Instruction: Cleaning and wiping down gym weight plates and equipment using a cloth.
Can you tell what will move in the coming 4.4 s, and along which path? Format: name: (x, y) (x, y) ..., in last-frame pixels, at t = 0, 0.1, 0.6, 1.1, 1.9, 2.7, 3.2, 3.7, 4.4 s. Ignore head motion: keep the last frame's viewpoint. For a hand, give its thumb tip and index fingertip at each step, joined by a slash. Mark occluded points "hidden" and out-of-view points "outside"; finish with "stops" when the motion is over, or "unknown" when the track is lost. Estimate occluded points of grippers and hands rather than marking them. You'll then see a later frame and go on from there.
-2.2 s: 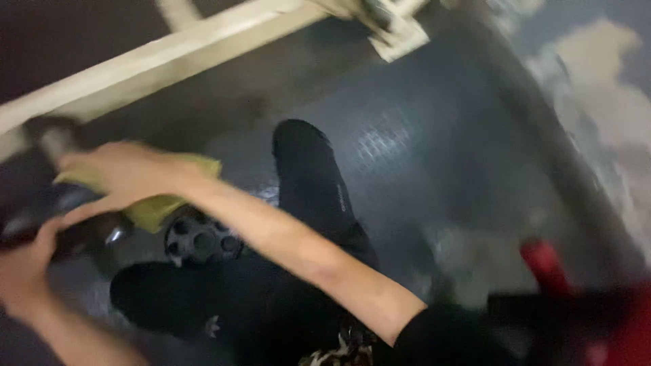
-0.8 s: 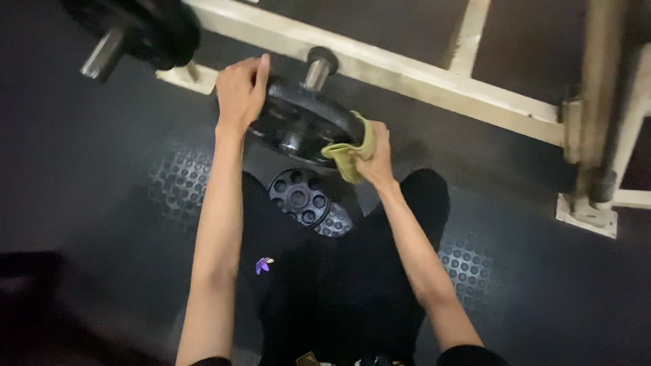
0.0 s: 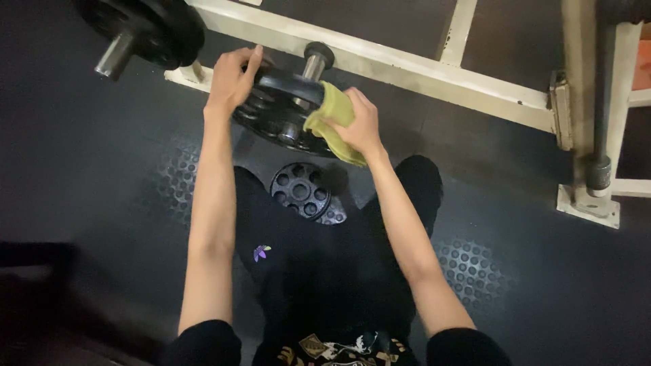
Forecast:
yellow-green cloth: (334, 120) (340, 130) (335, 131) (305, 104) (290, 87) (298, 100) (331, 129) (331, 142) (320, 126)
large black weight plate: (292, 112) (289, 112) (281, 115) (279, 115) (258, 93) (277, 105) (277, 108) (267, 108) (254, 102)
left hand: (260, 50)/(264, 63) (255, 50)/(263, 61) (259, 54)/(251, 73) (262, 61)/(258, 69) (243, 34)/(244, 42) (236, 54)/(237, 63) (229, 57)/(233, 57) (264, 60)/(264, 77) (240, 43)/(252, 55)
right hand: (317, 118)/(339, 102) (329, 128)/(351, 105) (334, 128)/(341, 106) (286, 109)/(302, 74) (272, 90)/(284, 54) (279, 103)/(300, 71) (332, 129)/(343, 106) (329, 135)/(340, 122) (310, 124)/(332, 103)

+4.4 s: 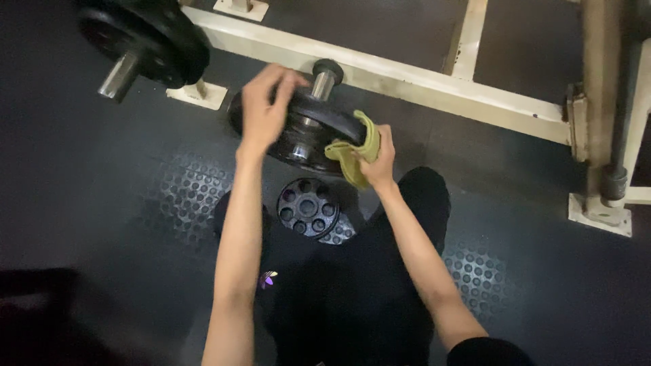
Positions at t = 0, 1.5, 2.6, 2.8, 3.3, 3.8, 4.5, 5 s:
yellow-green cloth: (355, 150) (349, 154) (354, 155) (349, 168) (347, 150) (323, 133) (343, 142) (355, 163)
left hand: (295, 78)/(302, 86) (308, 95)/(306, 86) (278, 73)/(280, 79) (288, 77)/(280, 79) (285, 73)/(279, 99) (278, 71)/(284, 82) (291, 74)/(294, 81) (289, 73)/(291, 81)
right hand: (346, 149)/(366, 127) (351, 152)/(365, 125) (353, 151)/(365, 127) (355, 160)/(361, 142) (345, 147)/(356, 122) (310, 129)/(318, 89) (342, 143)/(350, 117) (360, 163)/(369, 134)

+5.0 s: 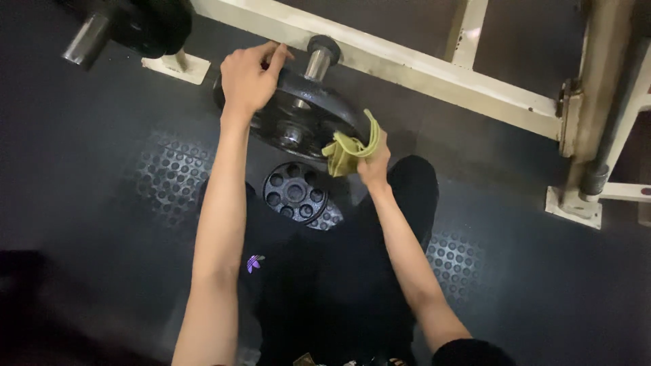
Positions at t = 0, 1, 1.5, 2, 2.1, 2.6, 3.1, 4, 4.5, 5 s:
yellow-green cloth: (352, 148) (320, 114) (350, 138) (309, 106) (309, 107) (338, 136) (349, 154) (325, 121) (330, 127) (345, 141)
left hand: (284, 47)/(286, 58) (309, 51)/(295, 54) (261, 53)/(261, 54) (254, 51)/(254, 52) (259, 54)/(258, 52) (233, 54)/(235, 74) (264, 67)/(260, 75) (267, 65)/(259, 89) (259, 59)/(273, 64) (296, 82)/(290, 65)
right hand: (358, 149)/(368, 118) (319, 117)/(328, 84) (353, 135)/(365, 110) (292, 102)/(309, 62) (299, 106)/(312, 69) (341, 137)/(354, 109) (357, 147)/(366, 128) (310, 125)/(317, 88) (316, 122)/(328, 95) (343, 139)/(355, 112)

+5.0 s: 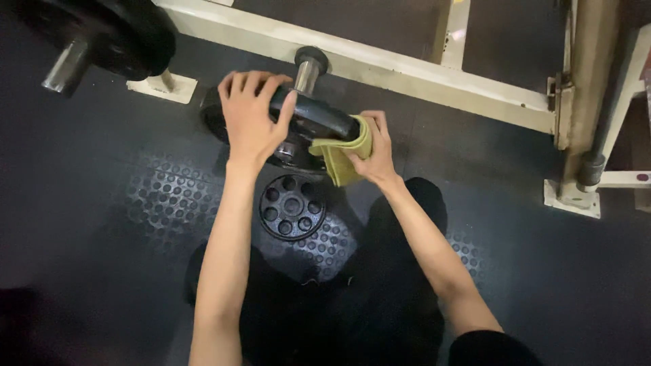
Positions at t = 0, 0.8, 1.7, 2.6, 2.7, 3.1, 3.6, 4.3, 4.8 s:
yellow-green cloth: (344, 149) (323, 130) (335, 142) (181, 363) outside outside outside outside outside
left hand: (294, 94)/(287, 79) (279, 116)/(285, 49) (297, 156)/(289, 145) outside outside outside outside outside outside
right hand: (342, 148)/(352, 120) (311, 118)/(339, 56) (329, 149)/(377, 116) (186, 340)/(153, 337) (179, 337)/(159, 338) outside outside outside outside

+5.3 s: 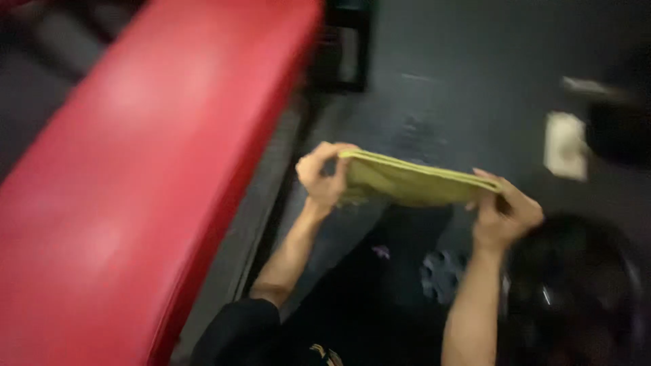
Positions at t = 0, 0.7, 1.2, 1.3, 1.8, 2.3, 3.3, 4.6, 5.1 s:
yellow-green cloth: (412, 180) outside outside outside outside outside outside outside outside
left hand: (350, 153)/(351, 149) outside outside outside outside outside outside outside outside
right hand: (484, 184)/(483, 171) outside outside outside outside outside outside outside outside

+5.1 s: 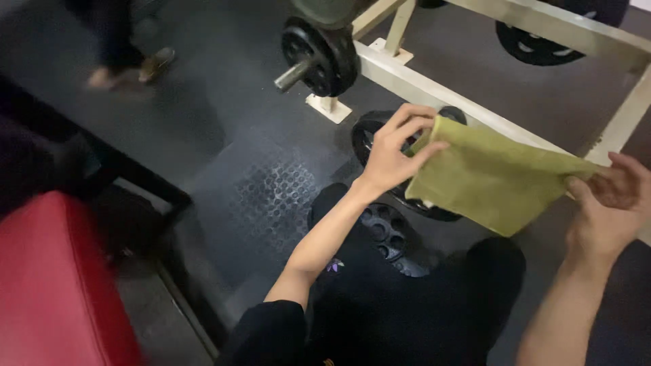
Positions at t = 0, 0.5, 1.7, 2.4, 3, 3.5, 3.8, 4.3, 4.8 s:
yellow-green cloth: (493, 178) (486, 178) (481, 181) (485, 182) (500, 187) (467, 168) (465, 180) (475, 200) (456, 178)
large black weight plate: (417, 165) (417, 165) (417, 165) (417, 165) (417, 165) (417, 165) (436, 176) stops
left hand: (445, 145)/(440, 126) (416, 152)/(413, 137) (418, 167)/(421, 154) (446, 147)/(445, 147) (456, 151)/(457, 149) (459, 134)/(453, 124) (434, 117)/(433, 114) (422, 116)/(420, 128) (433, 121)/(424, 139)
right hand: (569, 182)/(616, 155) (562, 190)/(594, 164) (552, 183)/(577, 184) (544, 193)/(593, 179) (547, 197)/(587, 189) (478, 167)/(524, 142) (437, 178)/(462, 156) (465, 201)/(482, 194) (414, 159)/(444, 138)

